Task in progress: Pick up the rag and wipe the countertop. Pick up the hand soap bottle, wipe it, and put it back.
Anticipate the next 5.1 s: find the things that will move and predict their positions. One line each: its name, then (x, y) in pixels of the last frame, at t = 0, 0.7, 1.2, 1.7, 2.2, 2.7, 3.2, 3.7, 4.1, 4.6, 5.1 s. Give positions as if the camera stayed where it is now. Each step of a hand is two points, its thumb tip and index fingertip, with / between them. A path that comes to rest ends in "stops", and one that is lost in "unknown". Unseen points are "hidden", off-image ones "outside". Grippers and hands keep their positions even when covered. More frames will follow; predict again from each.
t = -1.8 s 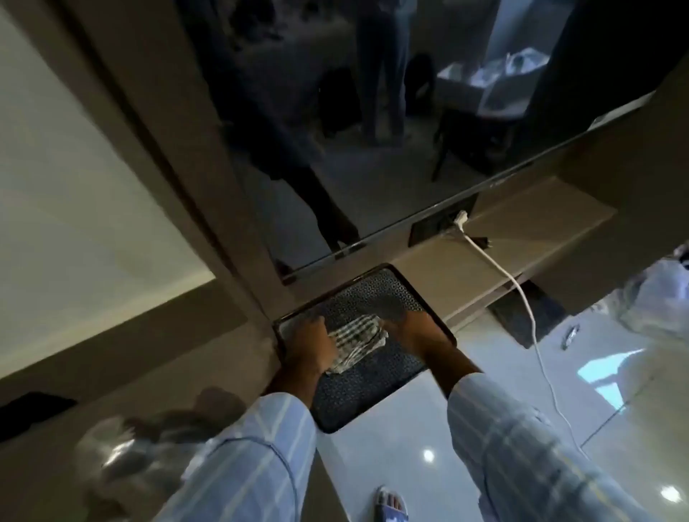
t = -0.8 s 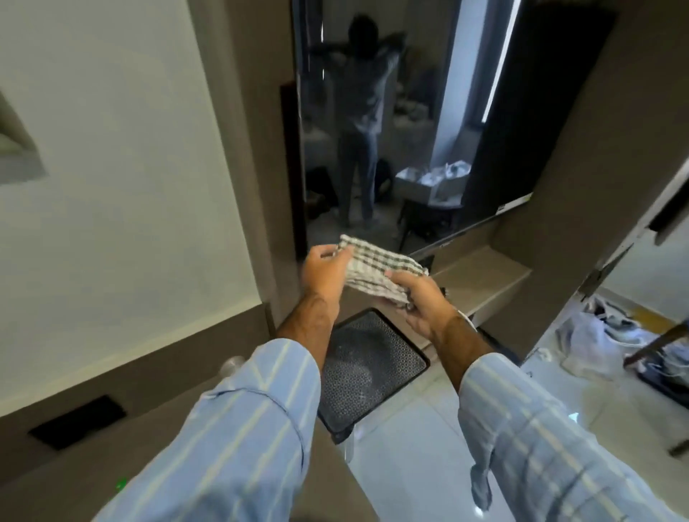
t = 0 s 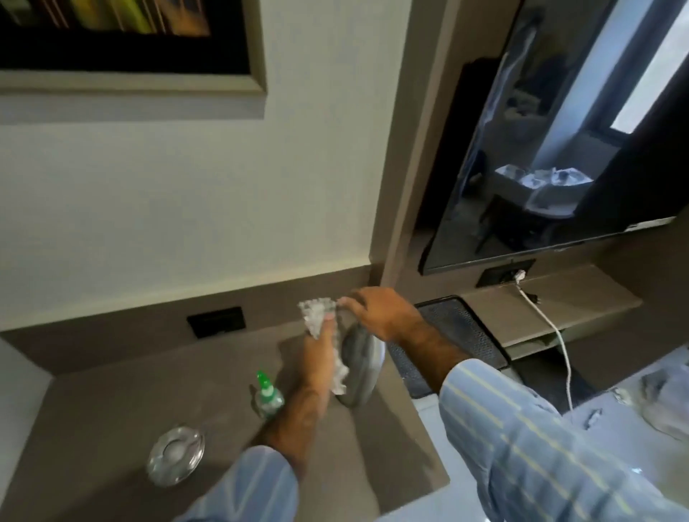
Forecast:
checkered rag: (324, 336) (359, 357) (333, 359) (235, 314) (259, 384) (245, 351) (200, 328) (205, 318) (255, 335) (264, 413) (293, 437)
clear soap bottle with green pump: (268, 397) (268, 397) (268, 397) (268, 397) (266, 400) (246, 405) (243, 357) (233, 355) (250, 337) (288, 296) (278, 340)
left hand: (329, 314)/(332, 325) (358, 363)/(345, 342) (335, 351)/(345, 354) (243, 326)/(248, 317) (250, 397)/(248, 365) (265, 356)/(260, 358) (222, 308)/(232, 313) (210, 302)/(224, 318) (255, 344)/(250, 317) (288, 434)/(265, 414) (299, 475)/(313, 436)
right hand: (344, 296)/(353, 305) (361, 294)/(347, 278) (360, 294)/(349, 286) (302, 338)/(310, 333) (254, 409)/(257, 394) (253, 403)/(260, 356) (260, 380)/(226, 383) (229, 377)/(226, 349) (256, 333)/(248, 333) (277, 309)/(297, 276) (272, 365)/(285, 327)

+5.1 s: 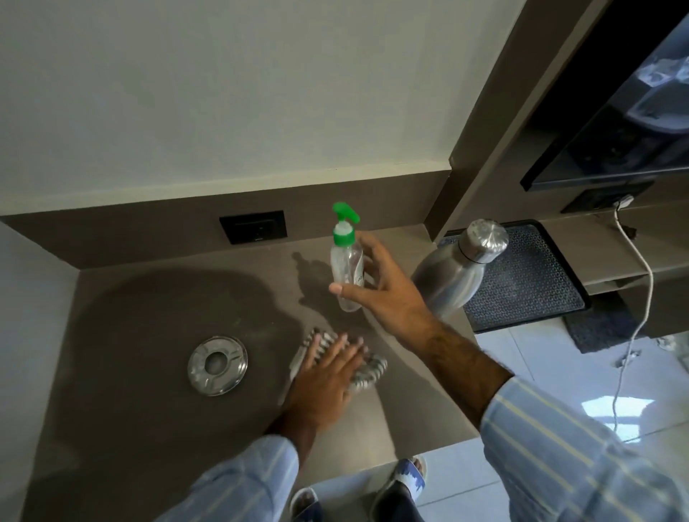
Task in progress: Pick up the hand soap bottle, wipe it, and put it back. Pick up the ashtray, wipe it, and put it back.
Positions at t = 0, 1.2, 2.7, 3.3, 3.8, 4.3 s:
checkered rag: (342, 362) (177, 333) (137, 359) (251, 334) (168, 484) (129, 381)
clear soap bottle with green pump: (347, 264) (315, 320) stops
round steel ashtray: (217, 365) (204, 368) (214, 280) (220, 236) (208, 337) (188, 354)
left hand: (348, 400)/(364, 363) (180, 336)/(174, 334) (139, 383)/(128, 371) (269, 355)/(275, 329) (150, 489)/(168, 470) (93, 364)/(121, 357)
right hand: (333, 292)/(349, 245) (241, 349)/(244, 361) (243, 240)/(220, 252) (240, 215)/(223, 219) (213, 331)/(216, 342) (175, 325)/(196, 328)

